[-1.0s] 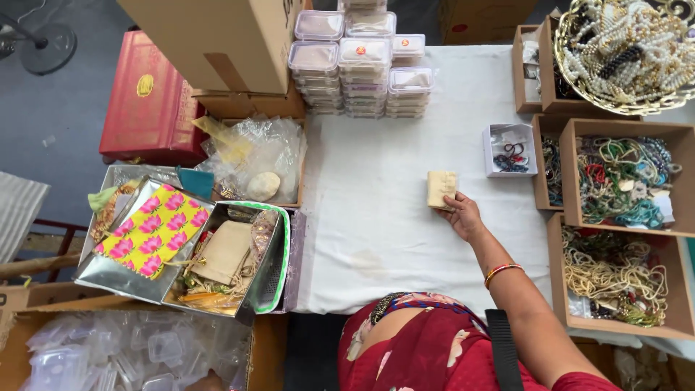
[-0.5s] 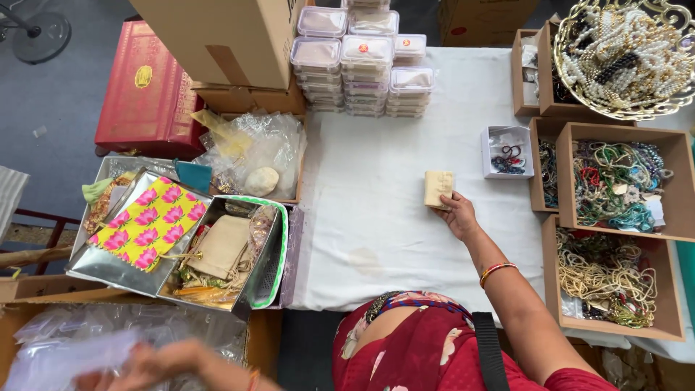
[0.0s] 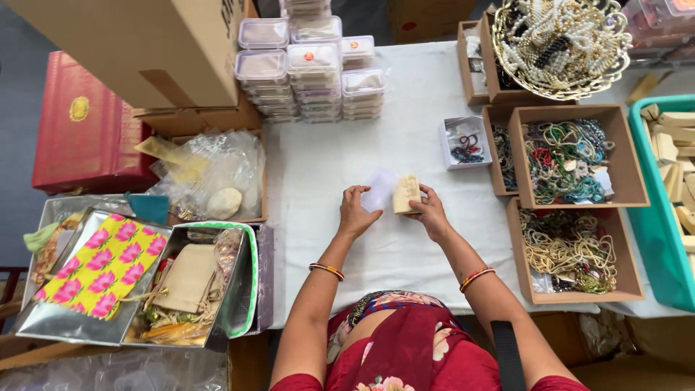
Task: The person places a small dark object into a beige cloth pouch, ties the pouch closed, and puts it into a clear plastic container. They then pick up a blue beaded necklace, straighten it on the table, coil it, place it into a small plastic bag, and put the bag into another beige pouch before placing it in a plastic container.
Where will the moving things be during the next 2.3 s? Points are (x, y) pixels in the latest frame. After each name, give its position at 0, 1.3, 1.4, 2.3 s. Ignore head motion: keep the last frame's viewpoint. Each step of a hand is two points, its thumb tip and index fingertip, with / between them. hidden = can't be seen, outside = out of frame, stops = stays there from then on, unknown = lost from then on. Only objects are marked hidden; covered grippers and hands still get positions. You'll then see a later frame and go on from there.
folded beige cloth pouch: (406, 195) (378, 207) (376, 207) (384, 206)
left hand: (377, 211)/(369, 188) (360, 194)/(363, 189) (362, 198)/(366, 190) (381, 215)/(374, 197)
right hand: (410, 200)/(416, 184) (394, 206)/(387, 202) (393, 207)/(386, 202) (390, 219)/(399, 200)

